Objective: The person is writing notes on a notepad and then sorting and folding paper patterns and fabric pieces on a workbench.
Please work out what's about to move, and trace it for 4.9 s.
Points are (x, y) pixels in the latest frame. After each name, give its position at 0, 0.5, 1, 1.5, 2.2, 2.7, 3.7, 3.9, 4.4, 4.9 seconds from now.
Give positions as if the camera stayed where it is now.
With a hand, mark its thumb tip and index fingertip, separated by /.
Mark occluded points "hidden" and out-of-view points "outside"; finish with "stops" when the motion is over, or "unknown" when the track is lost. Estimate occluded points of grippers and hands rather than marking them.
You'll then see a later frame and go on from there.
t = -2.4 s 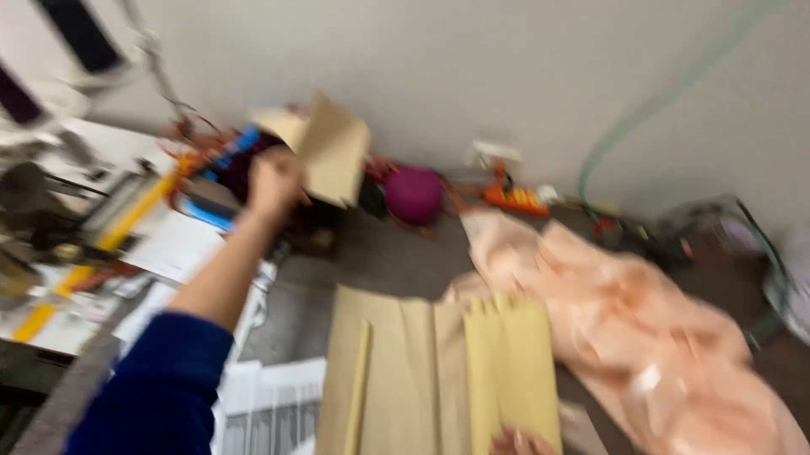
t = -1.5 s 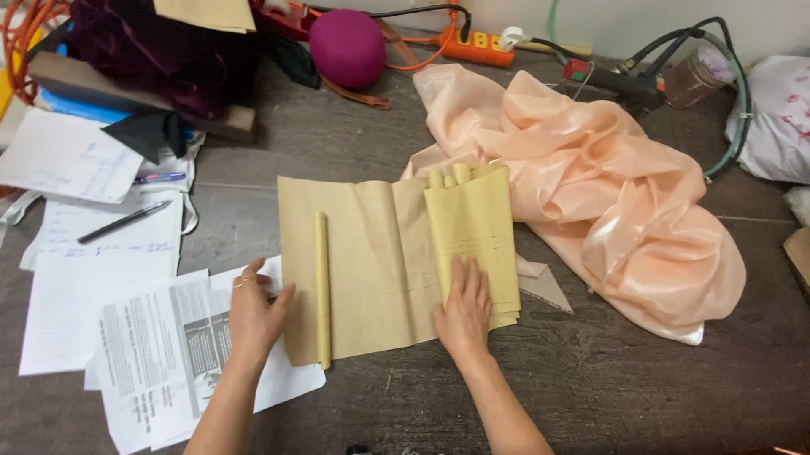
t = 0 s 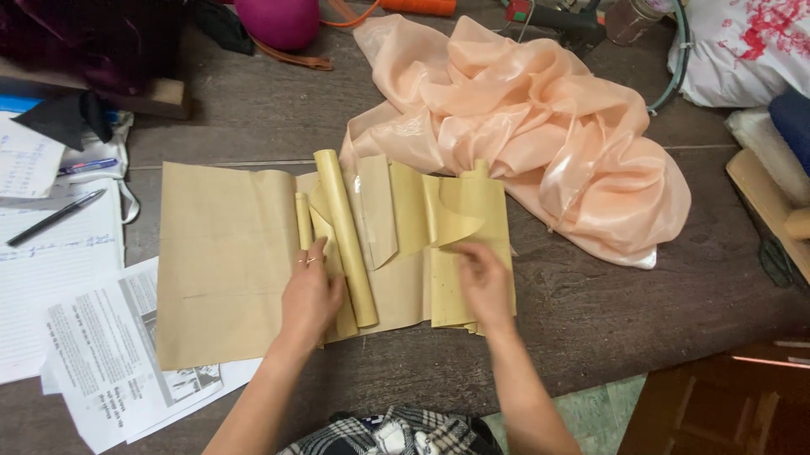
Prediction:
large tan paper pattern sheet: (259, 259) (259, 259) (259, 259) (259, 259) (259, 259) (259, 259) (328, 263) (338, 262) (342, 257) (348, 248)
thick rolled yellow pattern with loose flap: (342, 243) (355, 241) (329, 236) (258, 258) (67, 300) (98, 296) (242, 271) stops
left hand: (339, 279)/(322, 241) (356, 278)/(321, 233) (314, 273)/(315, 260) (253, 314)/(239, 284) (85, 336)/(78, 333) (116, 348)/(118, 356) (325, 248)/(311, 214) (343, 251)/(324, 214) (351, 253)/(333, 215) (352, 254)/(335, 216)
right hand: (458, 261)/(455, 246) (498, 257)/(507, 244) (487, 264)/(505, 249) (485, 263)/(501, 248) (477, 268)/(501, 254) (474, 274)/(496, 252) (380, 180)/(390, 183) (367, 170)/(356, 186) (380, 203)/(389, 190) (402, 190)/(402, 168)

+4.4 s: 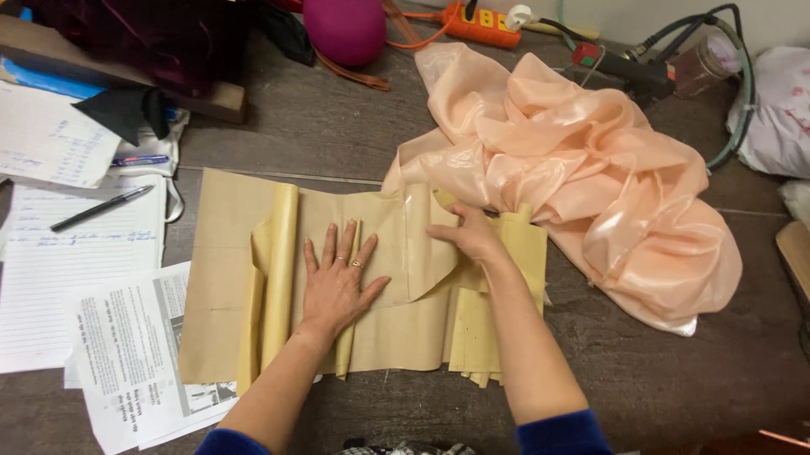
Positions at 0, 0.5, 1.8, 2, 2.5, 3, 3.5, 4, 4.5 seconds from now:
large yellow paper pattern sheet: (487, 310) (487, 310) (487, 310) (487, 310) (487, 310) (487, 310) (511, 324) (506, 317) (516, 312)
left hand: (390, 280)/(376, 237) (390, 280)/(378, 238) (389, 279)/(380, 238) (389, 279)/(380, 239) (394, 283)/(383, 240) (438, 379)/(390, 400) (392, 397)/(371, 417) (309, 398)/(282, 413) (399, 387)/(400, 372)
right hand: (426, 232)/(436, 218) (448, 221)/(452, 198) (391, 232)/(413, 202) (395, 237)/(418, 207) (395, 241)/(419, 211) (405, 240)/(425, 212) (538, 336)/(524, 334) (546, 369)/(554, 359) (524, 345)/(535, 327)

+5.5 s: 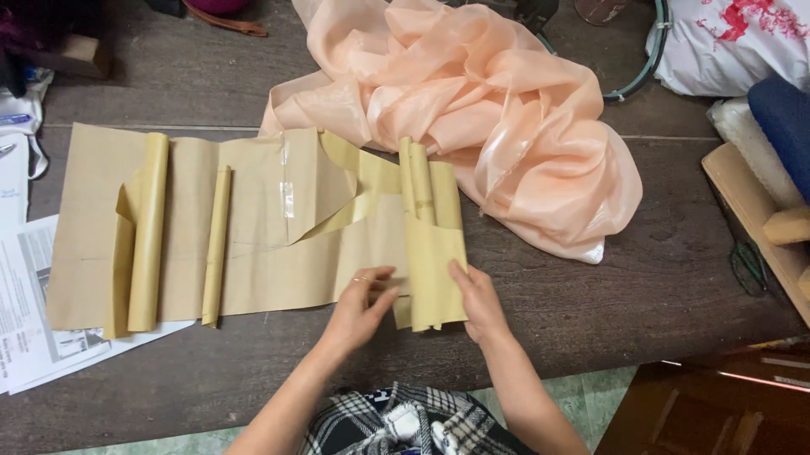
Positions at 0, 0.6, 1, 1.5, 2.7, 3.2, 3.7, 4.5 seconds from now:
large yellow paper pattern sheet: (434, 250) (457, 244) (399, 247) (467, 256) (358, 231) (278, 199) (247, 223) (274, 231)
left hand: (398, 294)/(394, 271) (402, 285)/(388, 258) (398, 278)/(392, 267) (453, 290)/(455, 304) (299, 259)/(303, 242) (158, 206)/(158, 206) (101, 279)/(93, 255) (147, 304)/(150, 274)
right hand: (450, 259)/(438, 265) (487, 259)/(464, 256) (433, 280)/(409, 284) (480, 260)/(443, 267) (406, 303)/(435, 250) (432, 248)/(419, 202) (366, 288)/(340, 256) (381, 281)/(367, 251)

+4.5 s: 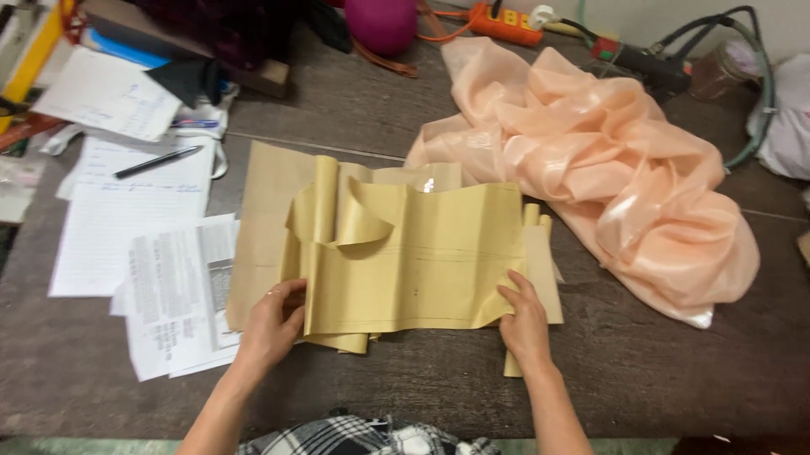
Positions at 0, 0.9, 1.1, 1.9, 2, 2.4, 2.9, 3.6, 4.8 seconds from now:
thin yellow paper roll: (389, 321) (389, 321) (389, 321) (389, 321) (389, 321) hidden hidden (383, 249) (569, 300)
large yellow paper pattern sheet: (411, 257) (397, 259) (408, 253) (380, 215) (386, 211) (393, 258) (360, 258) (295, 162) (346, 251)
left hand: (304, 310)/(306, 282) (303, 299)/(302, 282) (308, 295)/(310, 281) (267, 240)/(272, 211) (295, 264)/(295, 235) (328, 321)/(322, 275) (458, 348)/(472, 315) (310, 230)/(290, 189) (441, 308)/(445, 271)
right hand: (514, 320)/(500, 288) (516, 318)/(500, 282) (513, 314)/(499, 278) (502, 283)/(485, 249) (498, 289)/(478, 253) (513, 307)/(510, 268) (504, 278)/(503, 260) (361, 295)/(386, 251) (538, 343)/(545, 339)

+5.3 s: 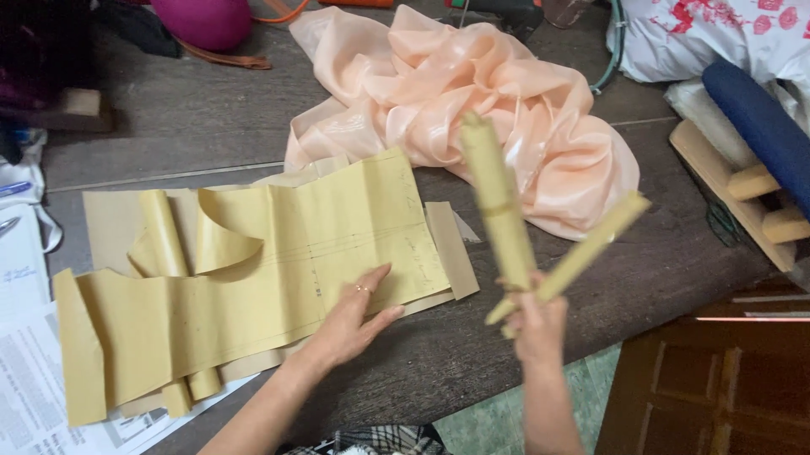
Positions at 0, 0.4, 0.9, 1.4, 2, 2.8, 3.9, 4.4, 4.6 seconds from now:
large tan paper pattern sheet: (451, 250) (451, 250) (451, 250) (451, 250) (451, 250) (446, 246) (351, 274) (361, 270) (364, 271)
thin yellow paper roll: (576, 258) (374, 269) (329, 228) (343, 209) (471, 206) (477, 224) (389, 255) (424, 242) (445, 228)
large yellow paper pattern sheet: (266, 278) (266, 278) (266, 278) (266, 278) (266, 278) (275, 273) (248, 287) stops
double-rolled yellow paper pattern: (499, 215) (296, 293) (309, 297) (310, 291) (282, 263) stops
left hand: (401, 312)/(388, 268) (300, 279)/(296, 261) (314, 287)/(298, 269) (283, 278)/(273, 261) (158, 297)/(126, 276) (61, 369)/(70, 362) (100, 362)/(85, 357) stops
right hand: (511, 294)/(511, 279) (362, 315)/(358, 309) (317, 274)/(334, 247) (330, 260)/(342, 234) (461, 235)/(463, 233) (457, 237)/(467, 258) (376, 270)/(361, 267) (402, 253)/(389, 258) (419, 242)/(413, 240)

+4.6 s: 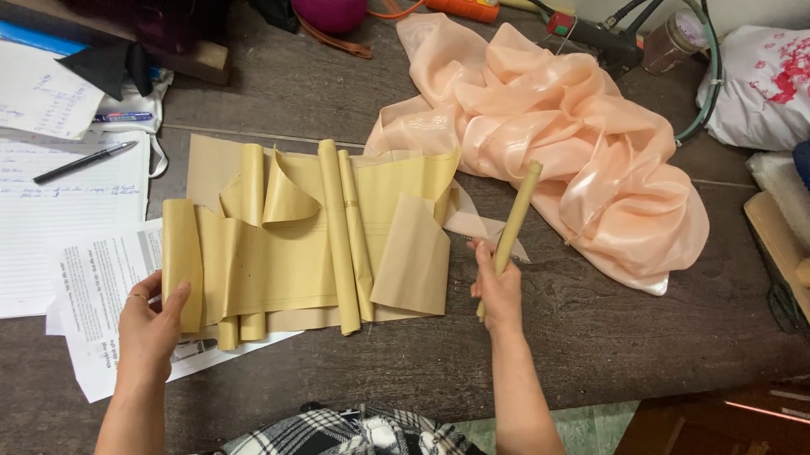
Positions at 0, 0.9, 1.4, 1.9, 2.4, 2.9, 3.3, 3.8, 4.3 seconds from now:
large tan paper pattern sheet: (413, 263) (405, 306) (405, 306) (405, 306) (396, 307) (406, 303) (413, 268) (408, 250) (418, 152)
thin yellow paper roll: (510, 238) (493, 232) (545, 241) (540, 249) (528, 238) (533, 263) stops
thick rolled yellow pattern with loose flap: (248, 190) (248, 190) (248, 190) (248, 190) (248, 190) (257, 180) (264, 170) (291, 160) (294, 37)
large yellow paper pattern sheet: (301, 250) (317, 242) (323, 246) (317, 242) (319, 243) (315, 242) (325, 246) (337, 226) (341, 126)
double-rolled yellow paper pattern: (344, 238) (344, 238) (344, 238) (344, 238) (344, 238) (353, 233) (354, 237) (358, 233) (357, 123)
left hand: (183, 282)/(166, 273) (191, 276)/(172, 268) (189, 276)/(171, 269) (178, 276)/(166, 267) (192, 277)/(193, 268) (197, 266)/(203, 258) (250, 267)/(237, 257) (262, 262)/(249, 235) (260, 143)/(223, 109)
right hand: (480, 245)/(471, 243) (481, 238)/(489, 244) (528, 270)/(541, 267) (536, 268)/(555, 260) (487, 254)/(516, 243) (522, 237)/(491, 228) (439, 241)/(452, 233) (433, 244)/(440, 228) (442, 136)/(459, 118)

